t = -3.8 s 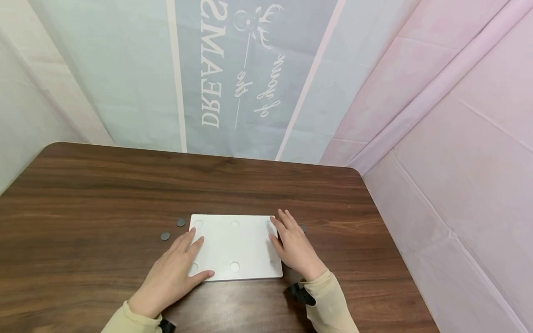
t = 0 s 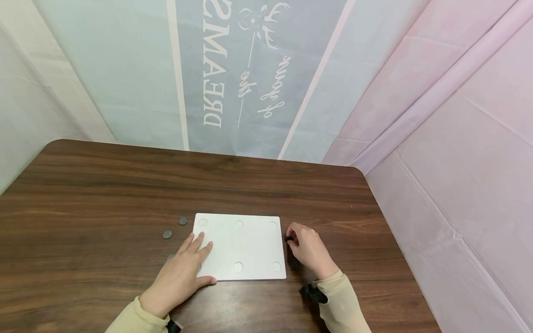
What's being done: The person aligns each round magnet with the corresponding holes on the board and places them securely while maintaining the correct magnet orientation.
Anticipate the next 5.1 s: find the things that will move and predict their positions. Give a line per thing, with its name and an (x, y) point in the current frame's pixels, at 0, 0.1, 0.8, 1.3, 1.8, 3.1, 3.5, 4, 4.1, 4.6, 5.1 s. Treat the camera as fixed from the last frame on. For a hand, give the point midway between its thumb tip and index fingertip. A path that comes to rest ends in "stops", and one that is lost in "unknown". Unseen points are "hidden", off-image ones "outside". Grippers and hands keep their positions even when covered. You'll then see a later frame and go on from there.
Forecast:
round dark gray magnet: (289, 239) (289, 238) (281, 227) (270, 223) (260, 222) (244, 223) (240, 222) stops
right hand: (294, 242) (294, 242) (285, 231) (275, 227) (265, 225) (247, 225) stops

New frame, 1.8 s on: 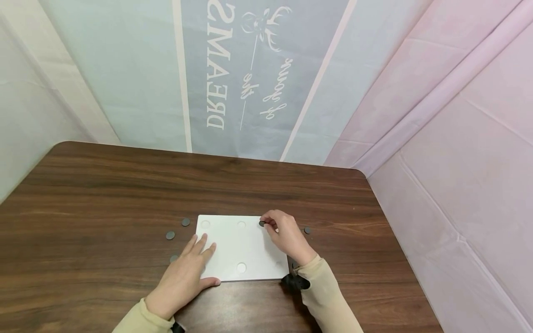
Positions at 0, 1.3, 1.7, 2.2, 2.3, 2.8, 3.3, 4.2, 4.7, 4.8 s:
round dark gray magnet: (261, 223) (246, 224) (242, 223) stops
right hand: (266, 226) (249, 225) stops

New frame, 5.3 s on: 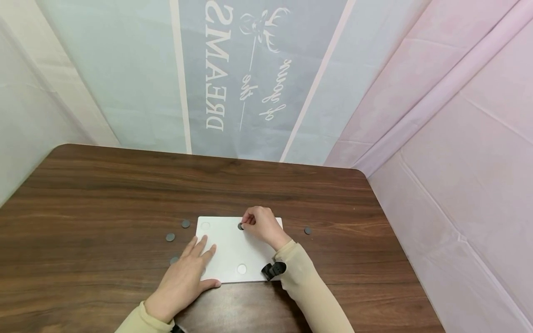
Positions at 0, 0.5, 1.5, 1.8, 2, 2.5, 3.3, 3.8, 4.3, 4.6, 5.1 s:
right hand: (246, 226) (249, 226) (257, 230) (258, 231) (261, 231) (266, 232) (277, 233) (285, 232) (293, 233) (296, 233) (301, 233)

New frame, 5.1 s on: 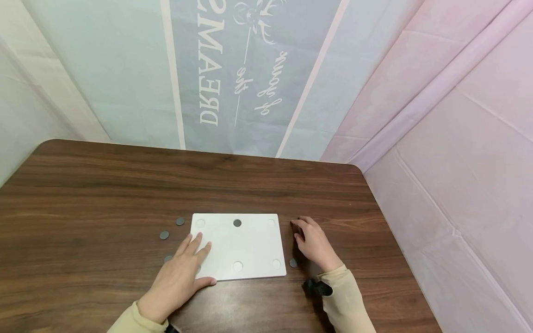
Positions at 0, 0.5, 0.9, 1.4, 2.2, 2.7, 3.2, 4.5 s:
round dark gray magnet: (304, 228) (304, 228) (303, 228) (302, 229) (301, 229) (299, 229) (295, 227) (280, 222)
right hand: (298, 230) (303, 229) (304, 231) (304, 232) (304, 233) (303, 233) (300, 230) (284, 225)

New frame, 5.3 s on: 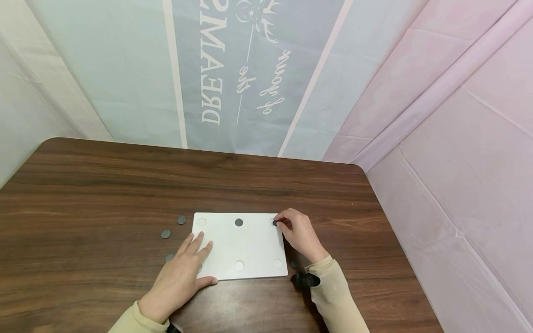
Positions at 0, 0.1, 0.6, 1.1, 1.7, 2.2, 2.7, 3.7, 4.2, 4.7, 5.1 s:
right hand: (279, 224) (279, 224) (278, 223) (277, 223) (278, 224) (276, 225) (275, 225) (279, 229) (282, 235) (284, 239) (286, 242)

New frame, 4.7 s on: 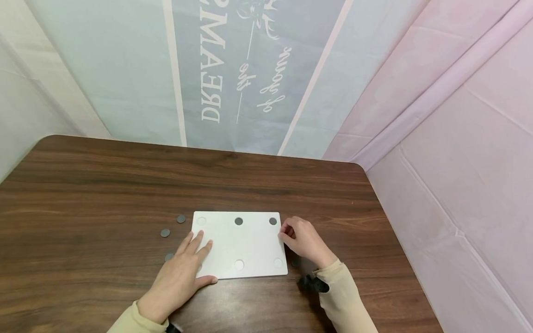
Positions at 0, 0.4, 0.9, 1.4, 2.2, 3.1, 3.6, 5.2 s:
round dark gray magnet: (295, 262) (295, 262) (295, 262) (295, 262) (295, 262) (293, 258) (291, 257) (278, 260)
right hand: (284, 238) (287, 242) (290, 248) (293, 255) (296, 261) (297, 263) (296, 259) (281, 264)

